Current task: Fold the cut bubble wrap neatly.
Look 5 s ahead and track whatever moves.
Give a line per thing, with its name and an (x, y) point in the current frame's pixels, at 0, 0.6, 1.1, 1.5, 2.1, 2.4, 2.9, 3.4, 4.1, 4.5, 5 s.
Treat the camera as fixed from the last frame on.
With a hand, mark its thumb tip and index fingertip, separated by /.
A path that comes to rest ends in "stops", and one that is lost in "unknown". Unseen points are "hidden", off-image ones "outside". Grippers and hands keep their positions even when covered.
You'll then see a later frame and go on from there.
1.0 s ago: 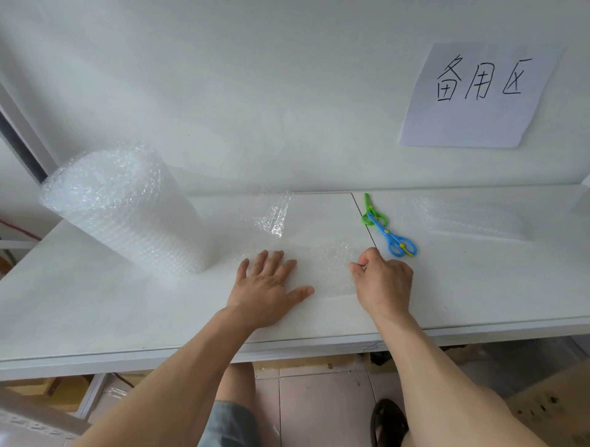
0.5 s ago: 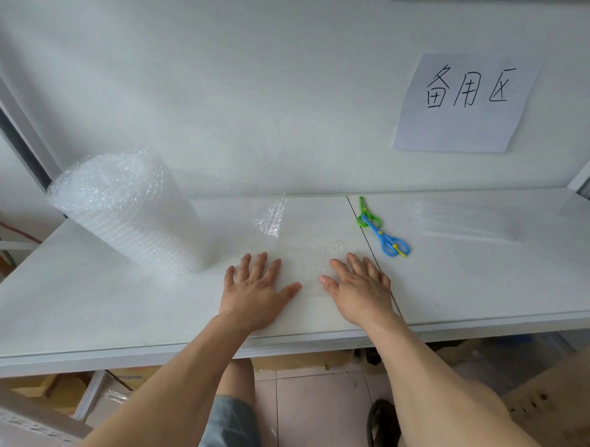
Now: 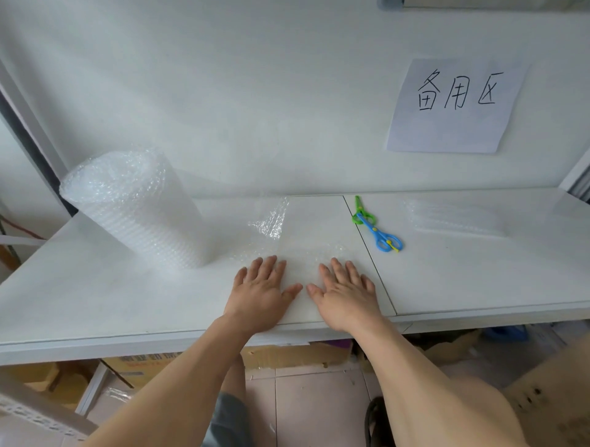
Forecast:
cut piece of clear bubble wrap: (297, 271) (324, 281) (322, 280) (372, 235) (466, 194) (451, 209) (449, 209) (449, 210) (448, 206) (441, 204) (441, 204)
stack of folded bubble wrap: (454, 218) (454, 218) (454, 218) (454, 218) (454, 218) (454, 218) (454, 218) (454, 218) (454, 218) (445, 212) (445, 210)
left hand: (297, 282)/(282, 256) (322, 291)/(277, 283) (309, 291)/(288, 295) (340, 237)/(328, 219) (440, 187)/(427, 174) (430, 203)/(409, 195) (426, 205)/(413, 199) (429, 211)/(412, 198) (444, 227)/(430, 211) (445, 221)/(429, 208) (426, 199)/(406, 196)
right hand: (311, 282)/(322, 261) (346, 287)/(390, 279) (357, 281)/(368, 269) (406, 239)/(420, 231) (501, 197)/(515, 194) (482, 212)/(501, 211) (485, 215)/(499, 215) (484, 213)/(499, 211) (462, 213)/(474, 202) (462, 211)/(469, 204) (466, 200)/(475, 196)

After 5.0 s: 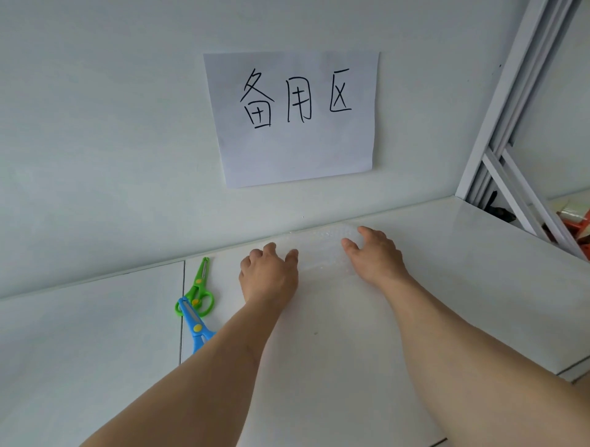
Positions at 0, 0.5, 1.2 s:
left hand: (291, 249)/(271, 245) (292, 250)/(278, 241) (297, 251)/(286, 243)
right hand: (347, 238)/(361, 228) (343, 237)/(353, 227) (322, 241)/(336, 226)

